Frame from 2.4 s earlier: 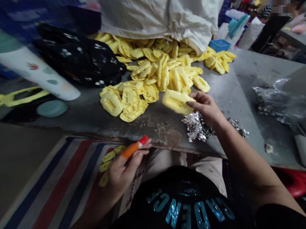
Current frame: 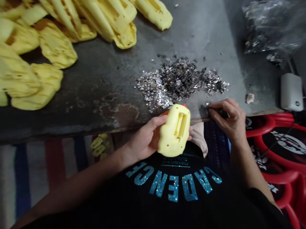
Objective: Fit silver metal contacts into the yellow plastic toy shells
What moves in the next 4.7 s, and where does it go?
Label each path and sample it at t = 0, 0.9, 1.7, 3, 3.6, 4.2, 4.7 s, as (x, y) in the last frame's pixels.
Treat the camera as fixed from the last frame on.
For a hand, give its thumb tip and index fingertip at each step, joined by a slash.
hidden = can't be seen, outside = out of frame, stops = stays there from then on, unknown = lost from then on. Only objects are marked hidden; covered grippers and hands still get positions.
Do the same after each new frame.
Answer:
yellow plastic toy shell: (175, 130) (174, 137) (173, 139) (172, 142) (174, 138) (171, 141) (177, 140)
silver metal contact: (207, 105) (185, 117) (184, 120) (180, 123) (183, 124) (179, 126) hidden
left hand: (171, 115)/(185, 112) (172, 116)/(191, 115) (171, 116)/(191, 116) (167, 121)/(191, 118) (172, 128)/(179, 111) (164, 123)/(188, 117) (176, 133)/(182, 116)
right hand: (209, 109)/(208, 109) (189, 125)/(181, 126) (192, 123)/(182, 121) (187, 128)/(177, 126) (183, 127)/(177, 117) (182, 130)/(180, 120) (184, 127)/(179, 121)

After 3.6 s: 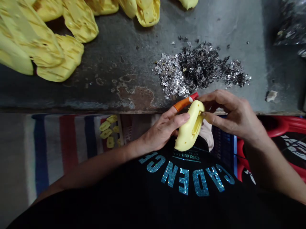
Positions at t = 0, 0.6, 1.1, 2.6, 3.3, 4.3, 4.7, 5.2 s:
yellow plastic toy shell: (190, 126) (187, 128) (193, 128) (158, 118) (159, 106) (183, 118) stops
silver metal contact: hidden hidden hidden hidden (196, 95) (194, 110) (192, 112) (193, 113)
left hand: (192, 114)/(195, 100) (186, 107)/(204, 107) (195, 120)/(198, 106) (154, 148)/(158, 92) (136, 100)/(170, 91) (175, 101)/(199, 109) (177, 103)/(200, 106) (175, 100)/(201, 108)
right hand: (201, 115)/(195, 105) (202, 117)/(199, 107) (201, 116)/(197, 108) (184, 117)/(181, 114) (198, 96)/(195, 97) (196, 114)/(195, 113) (194, 117)/(192, 114) (196, 117)/(195, 118)

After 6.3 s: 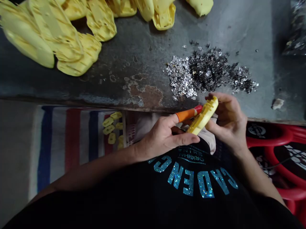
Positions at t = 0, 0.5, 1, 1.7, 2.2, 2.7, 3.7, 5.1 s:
yellow plastic toy shell: (203, 117) (190, 120) (165, 99) (179, 110) (188, 120) (189, 121) (189, 123) (189, 124)
silver metal contact: hidden hidden (195, 109) (196, 116) (195, 109) (195, 113) (195, 112) (194, 115)
left hand: (199, 141)/(200, 110) (185, 135)/(186, 100) (156, 100)/(172, 92) (170, 104)/(184, 98) (182, 110)/(196, 107) (188, 112)/(194, 104) (179, 109)/(202, 111) (177, 115)/(198, 108)
right hand: (199, 122)/(209, 96) (199, 117)/(200, 99) (198, 109)/(196, 109) (199, 117)/(198, 117) (197, 111)/(193, 112) (197, 111)/(195, 116) (203, 121)/(193, 113) (204, 120)/(194, 115)

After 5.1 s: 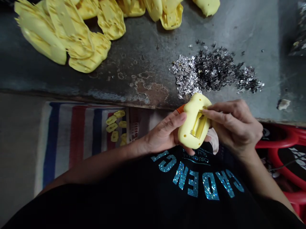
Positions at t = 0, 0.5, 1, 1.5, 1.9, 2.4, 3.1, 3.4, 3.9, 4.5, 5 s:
yellow plastic toy shell: (195, 121) (195, 122) (197, 121) (197, 122) (197, 122) (197, 121) (196, 123) (196, 122) (196, 124) (196, 122) (197, 127)
silver metal contact: (200, 112) (202, 114) (202, 114) (201, 113) (202, 113) (204, 112) (203, 116) (202, 115) (203, 115) (203, 114) (202, 118)
left hand: (185, 111)/(203, 106) (192, 116)/(203, 105) (194, 117)/(200, 111) (189, 113)/(206, 105) (190, 114)/(205, 105) (189, 114)/(201, 112) (190, 118)/(204, 111) (194, 123)/(202, 113) (191, 121)/(204, 106) (188, 115)/(204, 106) (188, 119)/(204, 110)
right hand: (210, 118)/(201, 112) (204, 113)/(206, 117) (204, 114)/(204, 115) (211, 118)/(202, 114) (211, 117)/(202, 114) (211, 115)/(206, 113) (202, 117)/(208, 119) (203, 115)/(206, 119) (203, 116)/(210, 120) (211, 116)/(204, 114) (210, 124)/(198, 120)

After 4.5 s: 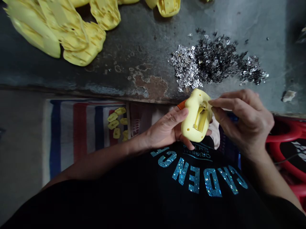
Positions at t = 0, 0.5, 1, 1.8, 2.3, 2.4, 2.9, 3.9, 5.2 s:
yellow plastic toy shell: (197, 115) (197, 120) (196, 133) (200, 124) (202, 116) (203, 116) (203, 114) (194, 111) (201, 114)
silver metal contact: (203, 106) (202, 110) (203, 124) (210, 118) (212, 106) (211, 106) (213, 105) hidden hidden
left hand: (188, 106)/(204, 99) (187, 110)/(205, 103) (188, 126)/(207, 112) (197, 117)/(205, 102) (200, 104)/(205, 103) (201, 104)/(206, 102) (202, 104)/(206, 99) (187, 102)/(199, 93) (196, 135)/(200, 113)
right hand: (212, 108)/(205, 105) (211, 117)/(198, 112) (210, 132)/(198, 129) (210, 116)/(216, 122) (210, 107)/(218, 111) (210, 107)/(217, 111) (215, 105)/(216, 108) (208, 104)/(207, 88) (195, 122)/(214, 93)

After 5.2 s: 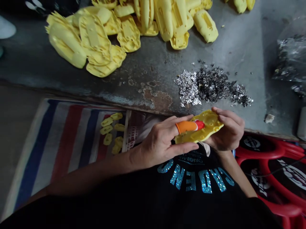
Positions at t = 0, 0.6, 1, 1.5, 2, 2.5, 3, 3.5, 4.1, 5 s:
yellow plastic toy shell: (180, 38) (180, 38) (186, 30) (207, 33) (200, 105) (185, 119) (192, 122) (192, 124) (194, 124) (198, 126)
silver metal contact: hidden hidden hidden hidden hidden (235, 106) (224, 108) (229, 106) (231, 113) (216, 113)
right hand: (194, 134)/(211, 111) (183, 71)/(178, 54) (189, 41)/(187, 41) (228, 20)/(229, 30) (223, 88)/(214, 91) (233, 110)/(231, 109) (229, 110)/(227, 110) (230, 107)/(227, 107) (232, 113)/(231, 115) (217, 119)/(219, 117)

